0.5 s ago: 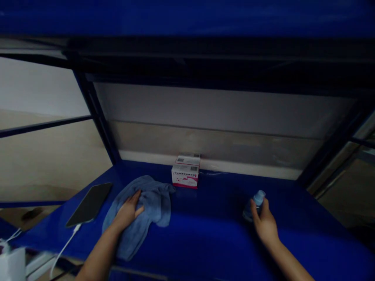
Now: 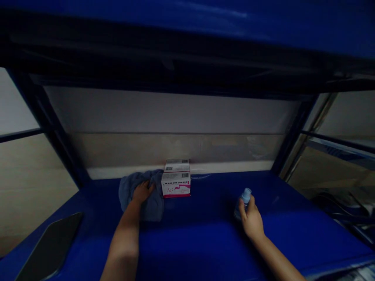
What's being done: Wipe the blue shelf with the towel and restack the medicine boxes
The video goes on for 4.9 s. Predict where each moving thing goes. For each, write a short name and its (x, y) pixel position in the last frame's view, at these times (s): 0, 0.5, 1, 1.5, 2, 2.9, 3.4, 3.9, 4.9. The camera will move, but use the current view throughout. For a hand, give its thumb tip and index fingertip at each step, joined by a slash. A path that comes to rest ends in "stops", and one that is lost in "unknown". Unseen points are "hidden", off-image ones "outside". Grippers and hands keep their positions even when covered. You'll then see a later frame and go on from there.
blue towel: (141, 194) (119, 241) (162, 262) (265, 237) (205, 262) (203, 265) (238, 237) (232, 238) (242, 185)
small clear bottle with blue cap: (243, 204) (240, 202) (244, 200) (275, 188) (229, 191) (153, 191) (157, 189) stops
left hand: (152, 185)/(150, 181) (134, 243)/(127, 229) outside/(198, 252) outside/(316, 246) outside/(207, 253) outside/(220, 247) (253, 256)/(246, 214) unknown
right hand: (240, 201)/(243, 196) (235, 198)/(237, 192) (234, 195)/(233, 188) (266, 183)/(267, 183) (221, 187)/(219, 185) (144, 197)/(153, 184) (237, 192)/(234, 194) (248, 206)/(244, 204) (296, 199)/(288, 197)

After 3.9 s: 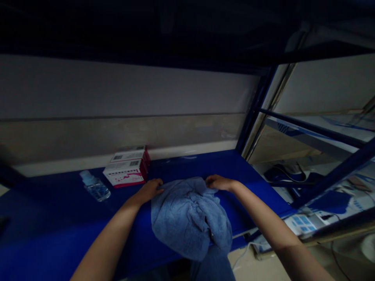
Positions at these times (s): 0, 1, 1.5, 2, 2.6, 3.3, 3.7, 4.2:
blue towel: (190, 216) (193, 171) (194, 207) (188, 180) (190, 182) (176, 185) (173, 186) (172, 186)
right hand: (208, 187)/(206, 185) (242, 179)/(235, 178) (251, 229)/(244, 223) (222, 163)/(223, 157) (220, 179)/(222, 176) (195, 179)/(193, 173) (189, 182)/(192, 184) (184, 185)/(189, 185)

